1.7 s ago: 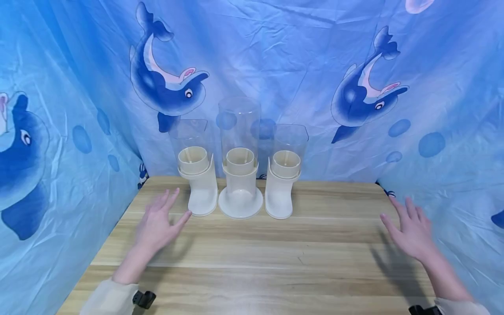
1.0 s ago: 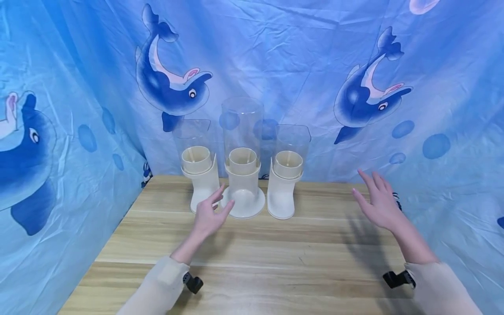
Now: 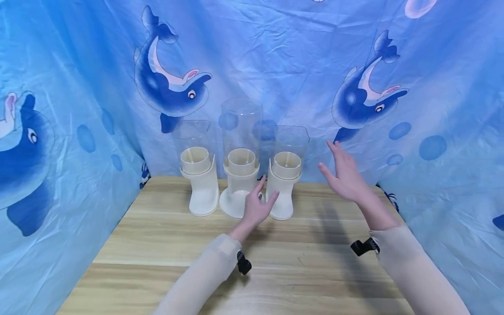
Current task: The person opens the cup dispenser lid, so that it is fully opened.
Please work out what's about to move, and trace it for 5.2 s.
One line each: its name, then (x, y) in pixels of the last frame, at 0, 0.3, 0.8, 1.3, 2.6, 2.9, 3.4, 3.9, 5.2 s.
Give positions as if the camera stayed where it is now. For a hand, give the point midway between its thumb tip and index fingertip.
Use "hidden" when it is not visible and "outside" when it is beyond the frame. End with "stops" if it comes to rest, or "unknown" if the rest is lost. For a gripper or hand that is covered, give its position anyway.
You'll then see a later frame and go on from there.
cream cup dispenser stand with D-shaped foot: (283, 186) (283, 186) (282, 185) (282, 185) (290, 206) (289, 213) (288, 219) (290, 226) (292, 231)
short clear D-shaped dispenser lid: (291, 150) (291, 150) (291, 150) (290, 150) (301, 163) (300, 169) (298, 174) (300, 182) (300, 186)
left hand: (267, 183) (269, 175) (274, 171) (275, 168) (281, 183) (279, 192) (277, 198) (277, 206) (277, 201)
right hand: (321, 152) (309, 145) (296, 139) (292, 142) (307, 158) (306, 166) (305, 172) (308, 182) (319, 176)

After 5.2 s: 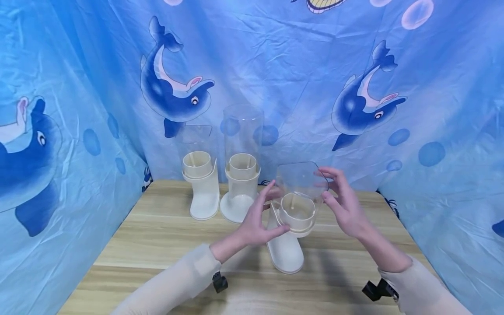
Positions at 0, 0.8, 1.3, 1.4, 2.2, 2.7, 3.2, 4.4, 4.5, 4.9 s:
left hand: (277, 205) (278, 210) (278, 210) (278, 209) (278, 207) (283, 208) (285, 208) (283, 212) (283, 212) (285, 224)
right hand: (319, 181) (321, 179) (323, 180) (323, 180) (325, 180) (326, 184) (323, 182) (280, 195) stops

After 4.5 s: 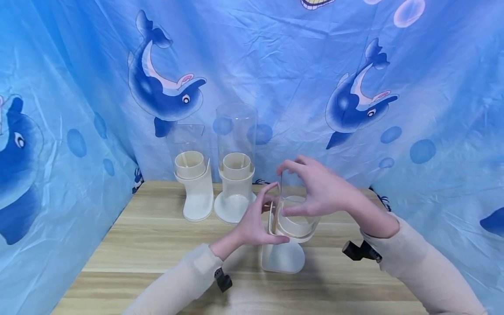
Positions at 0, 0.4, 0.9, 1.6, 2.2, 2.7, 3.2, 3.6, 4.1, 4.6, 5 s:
short clear D-shaped dispenser lid: (301, 199) (299, 199) (300, 198) (301, 199) (305, 194) (297, 191) (312, 177) (348, 177) (361, 180) (349, 183) (342, 189)
left hand: (279, 212) (280, 225) (280, 225) (280, 223) (282, 223) (286, 220) (282, 218) (295, 212) stops
right hand: (275, 196) (274, 197) (276, 194) (275, 195) (295, 188) (286, 189) (306, 166) (352, 146) (366, 156) (349, 165) (341, 170)

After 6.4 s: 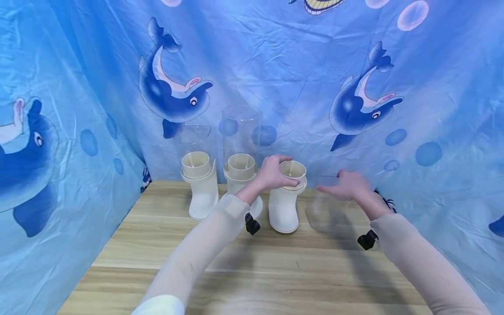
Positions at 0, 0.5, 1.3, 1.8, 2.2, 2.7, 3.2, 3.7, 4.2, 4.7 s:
cream cup dispenser stand with round foot: (240, 183) (240, 183) (240, 183) (240, 183) (240, 183) (240, 183) (239, 190) (245, 204) (264, 223) (272, 238)
tall clear cylindrical dispenser lid: (241, 141) (241, 141) (241, 141) (241, 141) (241, 141) (241, 141) (243, 143) (252, 151) (274, 167) (282, 180)
left hand: (293, 170) (292, 168) (294, 165) (242, 112) (227, 149) (228, 158) (230, 158) (234, 168) (249, 189) (257, 204)
right hand: (325, 183) (318, 183) (319, 179) (308, 140) (274, 132) (253, 139) (252, 145) (262, 154) (283, 173) (294, 188)

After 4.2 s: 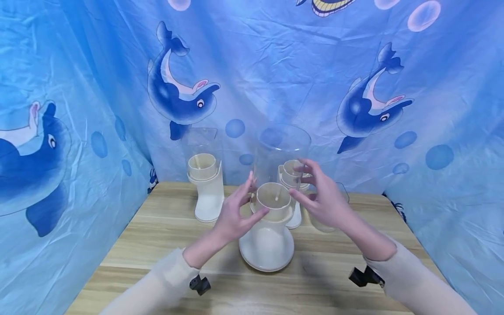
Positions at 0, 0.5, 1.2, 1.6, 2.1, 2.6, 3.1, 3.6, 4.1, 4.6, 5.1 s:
cream cup dispenser stand with round foot: (270, 227) (278, 243) (279, 243) stops
tall clear cylindrical dispenser lid: (280, 170) (288, 183) (291, 188) (292, 188) (292, 190) (293, 191) stops
left hand: (255, 192) (262, 206) (253, 211) (264, 210) (264, 209) (265, 214) (267, 217) (270, 216) (268, 220) stops
right hand: (289, 175) (300, 191) (301, 197) (301, 196) (304, 204) (305, 196) (307, 194) (309, 196) stops

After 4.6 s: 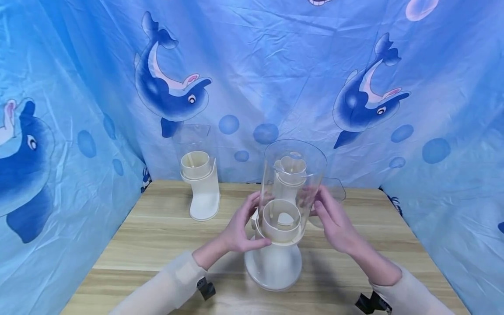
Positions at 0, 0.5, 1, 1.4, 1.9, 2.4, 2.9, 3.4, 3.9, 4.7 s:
tall clear cylindrical dispenser lid: (292, 188) (292, 188) (291, 187) (290, 187) (289, 186) (291, 187) (292, 185) (297, 182) (326, 174) (353, 183)
left hand: (265, 218) (266, 220) (269, 220) (271, 219) (272, 220) (272, 220) (271, 220) (272, 220) (277, 213) (277, 213)
right hand: (306, 196) (307, 192) (313, 165) (291, 166) (288, 166) (291, 169) (293, 162) (301, 162) (332, 150) (364, 152)

